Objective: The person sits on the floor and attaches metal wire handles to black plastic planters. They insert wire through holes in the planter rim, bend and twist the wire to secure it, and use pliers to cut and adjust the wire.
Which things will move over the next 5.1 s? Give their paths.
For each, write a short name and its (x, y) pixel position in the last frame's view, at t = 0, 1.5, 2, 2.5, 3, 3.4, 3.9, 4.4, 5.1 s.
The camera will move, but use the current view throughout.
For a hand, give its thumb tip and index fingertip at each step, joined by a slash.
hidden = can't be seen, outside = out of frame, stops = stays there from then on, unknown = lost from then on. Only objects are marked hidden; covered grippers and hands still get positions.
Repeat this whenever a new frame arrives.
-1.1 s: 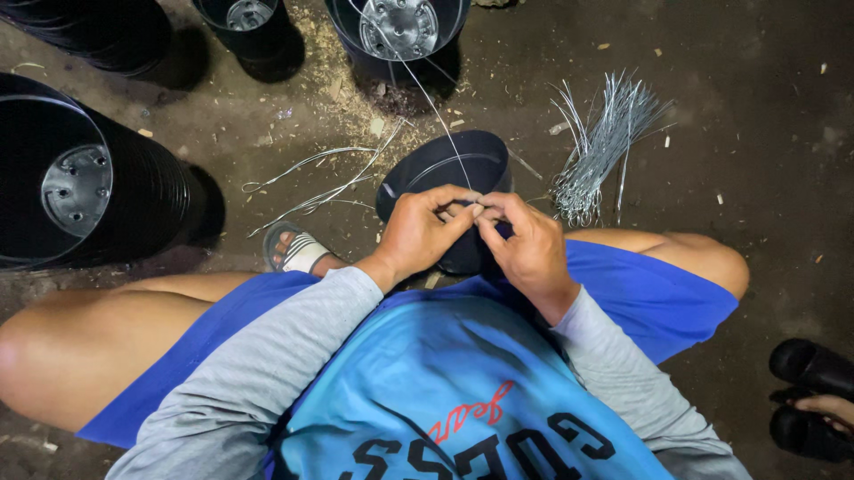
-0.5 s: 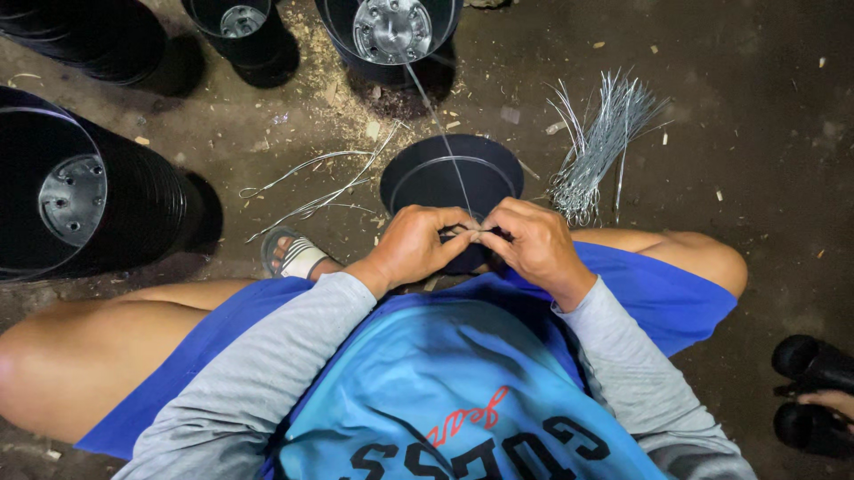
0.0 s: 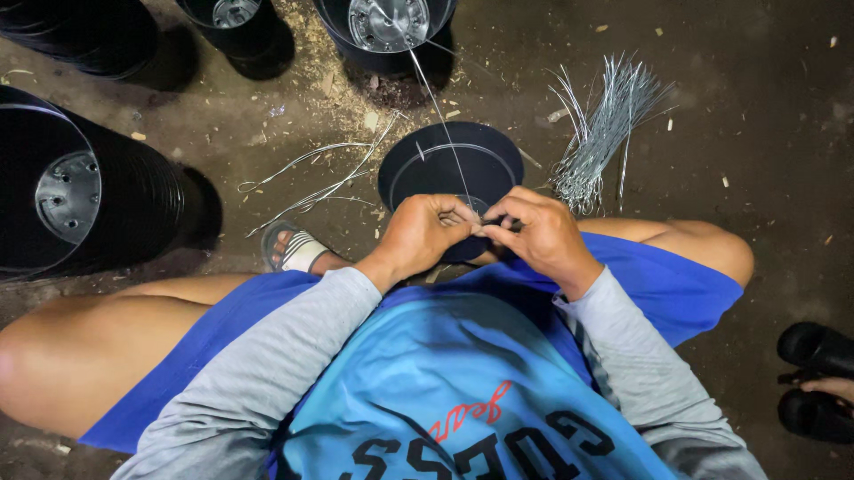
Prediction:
black plastic planter: (450, 180) (450, 175) (458, 170) (460, 170) (457, 174) (462, 193) (451, 216) (449, 210) (464, 207)
three-strand metal wire hanger: (436, 109) (474, 101) (486, 98) (483, 95) (455, 94) (482, 79) (428, 56) (483, 46) (447, 82)
left hand: (473, 228)/(474, 225) (480, 203)/(476, 202) (487, 218)/(485, 213) (482, 214)/(481, 211) (472, 202)/(470, 198) (474, 199)/(470, 195) (424, 128)/(423, 131) (370, 108)/(360, 88) (447, 176)/(451, 169)
right hand: (484, 233)/(491, 218) (483, 221)/(487, 222) (481, 220)/(495, 217) (481, 238)/(482, 231) (484, 223)/(490, 205) (522, 131)/(526, 122) (524, 111)/(523, 115) (514, 130)/(517, 135) (510, 150)/(508, 151)

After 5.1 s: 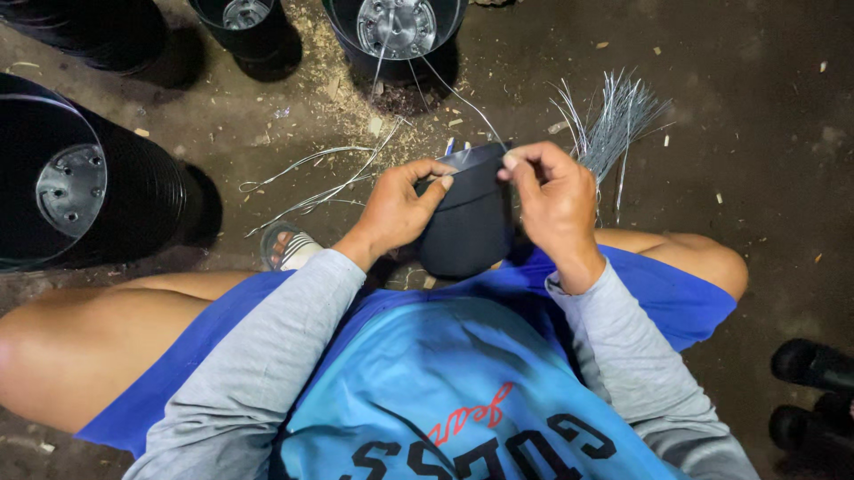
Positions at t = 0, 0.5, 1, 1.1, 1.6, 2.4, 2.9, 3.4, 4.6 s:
black plastic planter: (466, 213) (464, 212) (465, 211) (464, 212) (466, 215) (454, 183) (456, 182) (461, 180) (458, 172)
three-strand metal wire hanger: (454, 91) (451, 97) (453, 93) (450, 94) (436, 102) (460, 105) (446, 108) (469, 103) (466, 102)
left hand: (450, 183)/(454, 176) (448, 183)/(454, 177) (448, 184)/(453, 178) (448, 184)/(453, 178) (452, 193)/(453, 182) (459, 214)/(465, 207) (466, 221)/(471, 219) (477, 217)/(465, 206) (480, 203)/(479, 199)
right hand: (513, 159)/(511, 160) (494, 173)/(489, 174) (496, 172)/(492, 172) (494, 173)/(490, 173) (480, 186)/(482, 181) (480, 211)/(492, 208) (479, 222)/(488, 217) (489, 212)/(488, 207) (481, 209)/(495, 212)

